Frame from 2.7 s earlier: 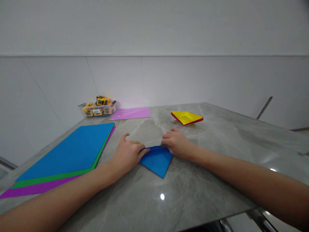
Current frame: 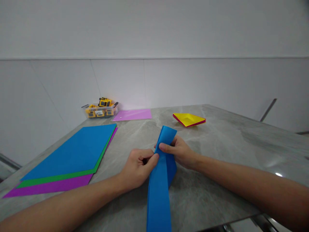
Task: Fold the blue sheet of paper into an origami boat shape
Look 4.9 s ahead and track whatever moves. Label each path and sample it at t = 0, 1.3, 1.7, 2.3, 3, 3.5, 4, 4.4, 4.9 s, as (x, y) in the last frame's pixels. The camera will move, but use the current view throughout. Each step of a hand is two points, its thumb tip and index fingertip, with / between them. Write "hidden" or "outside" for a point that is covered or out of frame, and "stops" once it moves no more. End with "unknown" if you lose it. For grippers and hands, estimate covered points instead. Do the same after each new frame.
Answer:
folded blue paper: (161, 174) (164, 178) (166, 178) (170, 180) (174, 184) (173, 187) (173, 188) (176, 192) (171, 193)
left hand: (159, 156)/(146, 169) (159, 153)/(149, 165) (159, 151)/(151, 166) (162, 156)/(150, 171) (162, 155)/(150, 169) (161, 155)/(153, 167) (163, 155)/(152, 169) (161, 156)/(153, 167) (159, 155)/(150, 165)
right hand: (159, 146)/(161, 145) (159, 142)/(154, 142) (158, 143)/(161, 146) (159, 143)/(162, 146) (158, 147)/(165, 149) (156, 151)/(164, 153) (157, 148)/(162, 150) (154, 152)/(160, 153) (155, 150)/(160, 151)

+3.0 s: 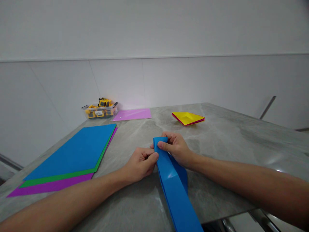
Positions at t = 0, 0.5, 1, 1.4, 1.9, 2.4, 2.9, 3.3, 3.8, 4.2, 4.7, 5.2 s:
folded blue paper: (172, 180) (171, 183) (172, 185) (175, 188) (170, 190) (167, 183) (169, 184) (171, 187) (173, 190) (175, 191) (174, 191) (174, 187)
left hand: (161, 153)/(150, 167) (160, 152)/(152, 165) (162, 153)/(151, 167) (159, 154)/(152, 165) (158, 152)/(149, 163) (154, 148)/(148, 159) (155, 149)/(149, 160) (155, 150)/(150, 163) (156, 150)/(150, 162) (154, 148)/(147, 163) (156, 149)/(151, 162) (161, 156)/(153, 170)
right hand: (157, 145)/(163, 147) (154, 149)/(162, 151) (156, 146)/(161, 148) (153, 150)/(159, 151) (154, 148)/(159, 149) (153, 145)/(161, 141) (154, 144)/(162, 151) (156, 147)/(163, 154) (155, 151)/(166, 158) (153, 151)/(164, 158) (155, 149)/(165, 157) (158, 146)/(167, 155)

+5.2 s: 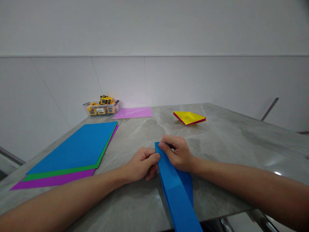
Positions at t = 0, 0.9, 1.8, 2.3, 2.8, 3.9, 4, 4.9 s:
folded blue paper: (175, 185) (169, 161) (172, 136) (168, 138) (165, 146) (158, 161) (158, 162) (171, 159)
left hand: (163, 154)/(154, 168) (166, 150)/(160, 164) (167, 148)/(162, 159) (163, 149)/(159, 152) (153, 141)/(146, 154) (151, 145)/(147, 150) (152, 147)/(148, 152) (156, 140)/(150, 152)
right hand: (160, 144)/(168, 153) (164, 123)/(168, 122) (171, 116)/(180, 125) (172, 118)/(175, 127) (160, 138)/(160, 137) (161, 143)/(161, 146) (161, 146)/(162, 148) (157, 139)/(161, 145)

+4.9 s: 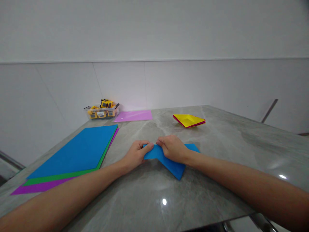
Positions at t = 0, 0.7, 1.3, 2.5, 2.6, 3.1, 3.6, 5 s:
folded blue paper: (171, 162) (175, 175) (182, 200) (158, 167) (158, 162) (150, 154) (143, 146) (173, 176)
left hand: (155, 143)/(150, 155) (158, 148)/(151, 158) (153, 172)/(135, 172) (162, 135)/(165, 139) (163, 131)/(165, 136) (154, 126)/(158, 129) (145, 122)/(148, 124) (164, 128)/(167, 130)
right hand: (157, 142)/(161, 148) (155, 152)/(166, 157) (157, 181)/(176, 175) (151, 153)/(159, 154) (151, 148)/(162, 151) (150, 148)/(165, 154) (152, 157)/(167, 165) (156, 147)/(169, 154)

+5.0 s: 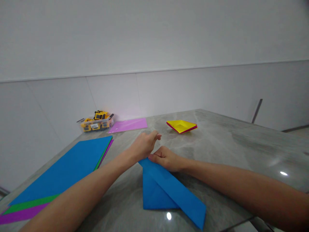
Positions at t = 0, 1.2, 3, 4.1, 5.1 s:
folded blue paper: (167, 188) (150, 193) (147, 159) (142, 174) (141, 171)
left hand: (156, 138)/(160, 139) (157, 140)/(156, 146) (106, 111)/(111, 120) (132, 176)/(145, 156) (133, 184)/(139, 163)
right hand: (147, 158)/(162, 164) (146, 183)/(167, 190) (150, 166)/(160, 178) (151, 168)/(146, 159) (146, 179)/(138, 166)

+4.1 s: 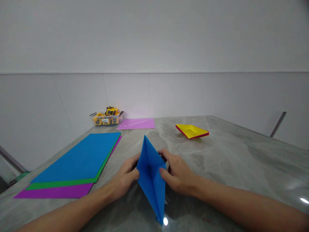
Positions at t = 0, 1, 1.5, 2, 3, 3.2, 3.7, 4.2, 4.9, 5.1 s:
folded blue paper: (151, 174) (150, 171) (150, 169) (151, 168) (158, 170) (159, 171) (158, 164) (161, 164) (157, 165) (158, 162)
left hand: (142, 175)/(155, 157) (142, 183)/(148, 163) unknown
right hand: (161, 170)/(155, 160) (156, 180)/(147, 166) unknown

